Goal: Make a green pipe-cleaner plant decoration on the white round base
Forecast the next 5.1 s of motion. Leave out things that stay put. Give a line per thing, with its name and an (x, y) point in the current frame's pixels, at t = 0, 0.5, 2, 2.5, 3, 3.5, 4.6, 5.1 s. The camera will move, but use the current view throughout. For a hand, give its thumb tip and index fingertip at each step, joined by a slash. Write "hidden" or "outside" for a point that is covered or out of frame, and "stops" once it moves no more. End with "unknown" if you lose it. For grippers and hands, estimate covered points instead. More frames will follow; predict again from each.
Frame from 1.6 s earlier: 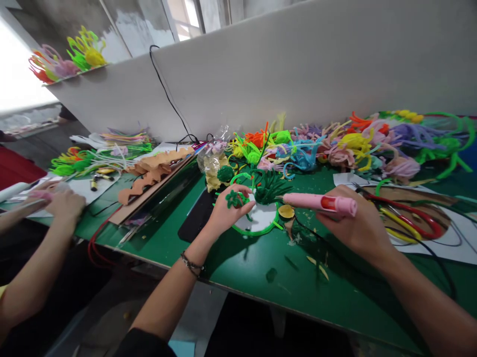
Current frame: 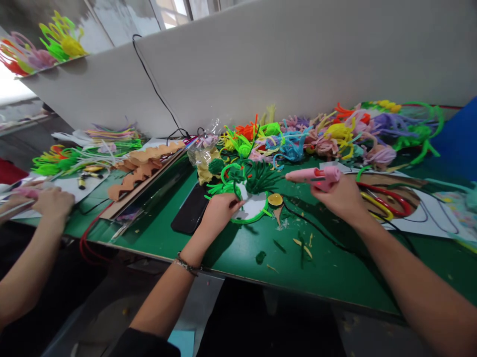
right hand: (313, 188)/(318, 187) (320, 184)/(321, 183) (234, 198)/(237, 200) (239, 196)/(241, 197) (238, 199)/(240, 200) (238, 202)/(238, 203) (239, 202)/(238, 206) (239, 204)/(239, 207)

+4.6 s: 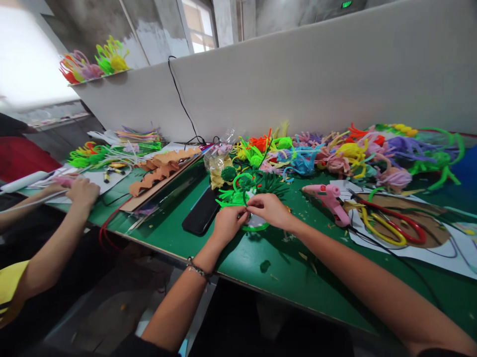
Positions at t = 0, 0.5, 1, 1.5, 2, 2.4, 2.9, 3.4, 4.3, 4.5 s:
left hand: (247, 213)/(248, 222) (248, 214)/(249, 221) (247, 215)/(249, 221) (247, 215)/(249, 216) (246, 217)/(247, 220) (247, 216)/(250, 216) (247, 215)/(249, 217) (246, 215)/(249, 217) (247, 213)/(250, 210) (249, 212)/(248, 209)

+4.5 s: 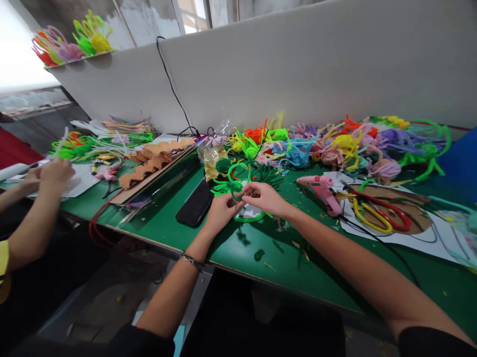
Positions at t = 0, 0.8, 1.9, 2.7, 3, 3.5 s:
left hand: (244, 202)/(243, 200) (239, 202)/(241, 209) (243, 204)/(239, 211) (244, 203)/(237, 216) (243, 203)/(238, 215) (240, 204)/(239, 212)
right hand: (243, 200)/(240, 198) (238, 199)/(237, 199) (264, 215)/(262, 214) (263, 233)/(255, 231) (260, 226)/(256, 219) (238, 202)/(239, 201)

